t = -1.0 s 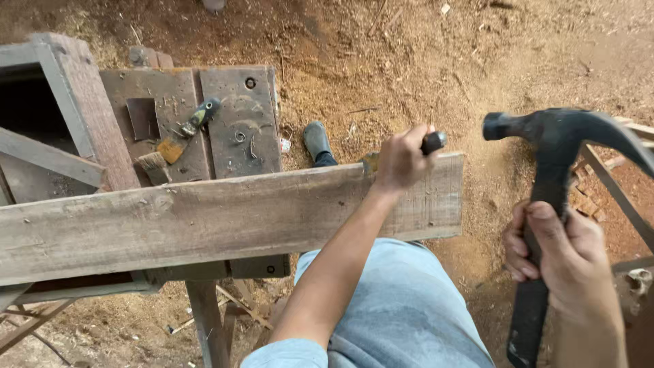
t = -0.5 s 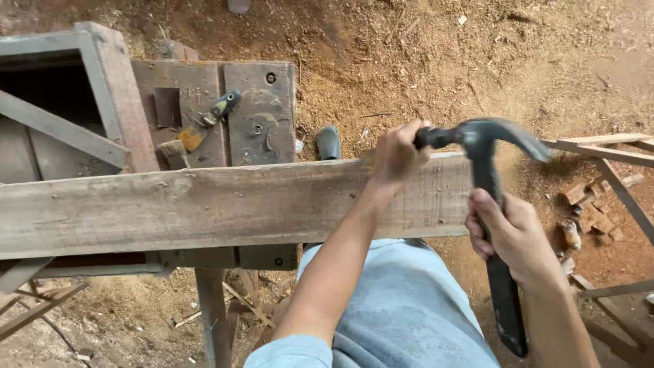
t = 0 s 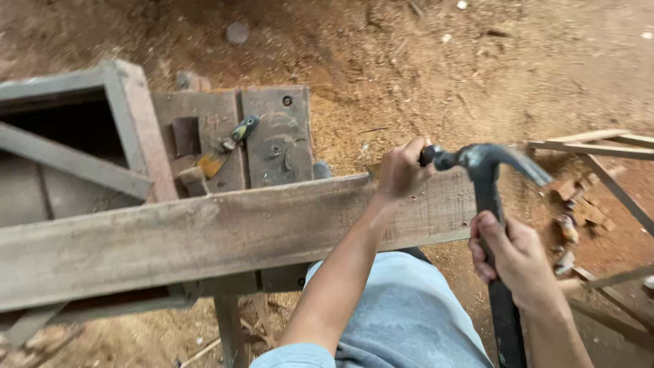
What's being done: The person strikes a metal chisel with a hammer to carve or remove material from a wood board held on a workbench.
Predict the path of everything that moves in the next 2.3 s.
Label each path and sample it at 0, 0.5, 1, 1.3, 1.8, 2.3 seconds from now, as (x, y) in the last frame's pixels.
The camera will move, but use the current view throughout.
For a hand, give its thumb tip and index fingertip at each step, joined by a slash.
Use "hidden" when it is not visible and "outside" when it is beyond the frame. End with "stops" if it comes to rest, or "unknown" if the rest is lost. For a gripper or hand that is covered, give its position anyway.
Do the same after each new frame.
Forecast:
black claw hammer: (489, 215) (592, 237) (600, 223) (590, 206) (526, 185) (529, 190)
metal chisel with dark handle: (403, 164) (470, 164) (452, 162) (435, 166) (414, 154) (407, 158)
left hand: (427, 145)/(426, 147) (502, 160)/(499, 161) (489, 161)/(477, 156) (470, 153)/(454, 156) (446, 135)/(435, 145) (439, 129)/(429, 139)
right hand: (486, 217)/(475, 234) (586, 247)/(554, 257) (603, 231)/(573, 246) (588, 217)/(564, 232) (521, 195)/(506, 213) (528, 190)/(515, 210)

